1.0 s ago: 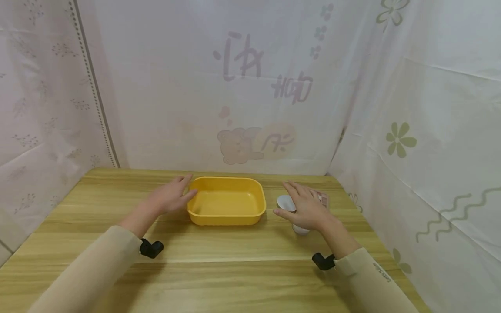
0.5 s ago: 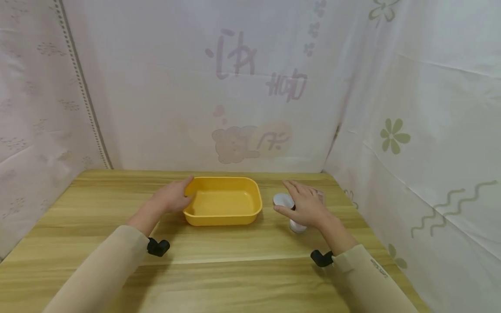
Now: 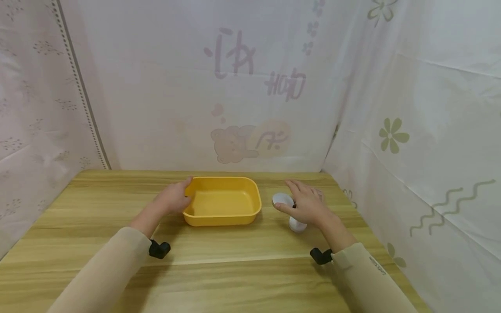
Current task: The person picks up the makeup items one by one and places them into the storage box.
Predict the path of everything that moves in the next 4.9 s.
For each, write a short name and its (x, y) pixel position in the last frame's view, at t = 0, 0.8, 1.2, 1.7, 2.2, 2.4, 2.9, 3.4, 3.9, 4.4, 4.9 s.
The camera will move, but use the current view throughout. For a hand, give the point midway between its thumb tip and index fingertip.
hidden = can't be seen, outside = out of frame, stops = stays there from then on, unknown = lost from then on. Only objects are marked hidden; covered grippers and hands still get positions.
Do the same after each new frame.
small white round cosmetic jar: (297, 224) (297, 224) (297, 224) (297, 224) (297, 224) (296, 222) (296, 222) (295, 223) (292, 221) (289, 218) (285, 212)
right hand: (289, 191) (292, 189) (293, 192) (295, 207) (297, 218) (298, 220) (298, 221) (299, 223) (297, 223) (293, 218) (291, 212)

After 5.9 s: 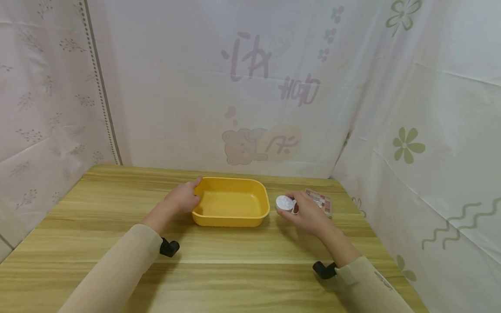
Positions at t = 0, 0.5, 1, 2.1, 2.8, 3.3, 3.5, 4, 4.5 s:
small white round cosmetic jar: (285, 204) (277, 201) (266, 200) (247, 196) (243, 198) (242, 202) stops
right hand: (290, 205) (282, 202) (271, 201) (252, 197) (249, 198) (248, 201) stops

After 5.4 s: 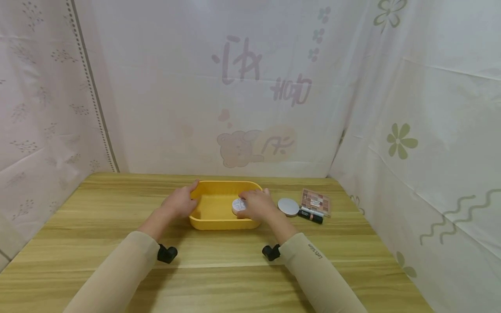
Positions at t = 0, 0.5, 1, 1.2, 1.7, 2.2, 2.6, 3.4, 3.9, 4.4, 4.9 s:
right hand: (246, 206) (245, 205) (246, 203) (246, 200) (261, 186) (278, 185) (286, 188) (296, 196) (298, 204) (295, 206) (293, 206)

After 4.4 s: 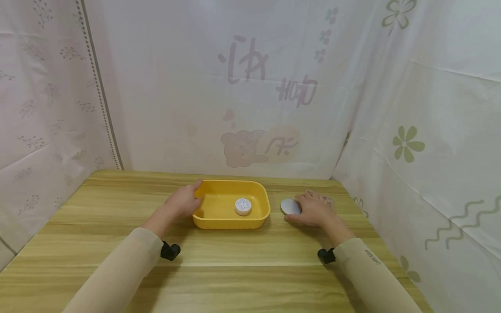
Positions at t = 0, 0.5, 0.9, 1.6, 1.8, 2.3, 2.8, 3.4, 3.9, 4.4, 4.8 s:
flat silver round compact: (291, 207) (291, 206) (291, 207) (290, 205) (289, 201) (285, 193) (282, 191) (282, 191) (286, 205) (286, 208) (287, 209)
black lipstick tube: hidden hidden hidden (316, 227) (311, 225) (310, 229) (307, 237) (299, 249) (292, 262) (281, 278) (269, 292)
right hand: (298, 207) (297, 207) (297, 208) (296, 205) (295, 202) (291, 194) (289, 191) (289, 192) (294, 205) (293, 209) (287, 204)

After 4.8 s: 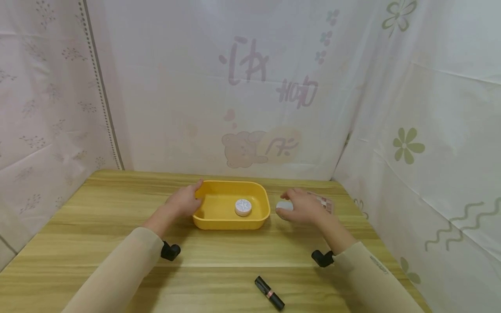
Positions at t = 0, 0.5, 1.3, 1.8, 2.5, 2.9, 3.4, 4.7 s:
black lipstick tube: (269, 293) (250, 310) hidden hidden hidden hidden (222, 295) (253, 196)
right hand: (287, 204) (248, 259) outside outside outside outside (237, 291) (265, 199)

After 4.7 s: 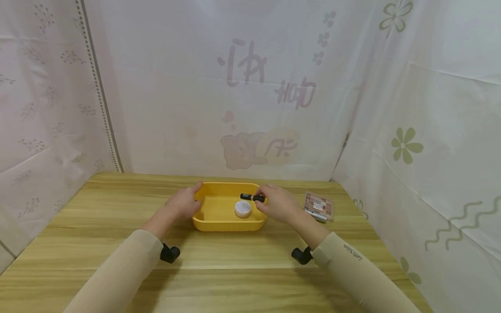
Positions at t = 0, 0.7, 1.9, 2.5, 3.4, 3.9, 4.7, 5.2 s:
black lipstick tube: (253, 197) (259, 200) (255, 210) stops
right hand: (265, 200) (266, 203) (265, 207) (275, 194) (292, 199) (294, 208) (294, 212) (293, 212)

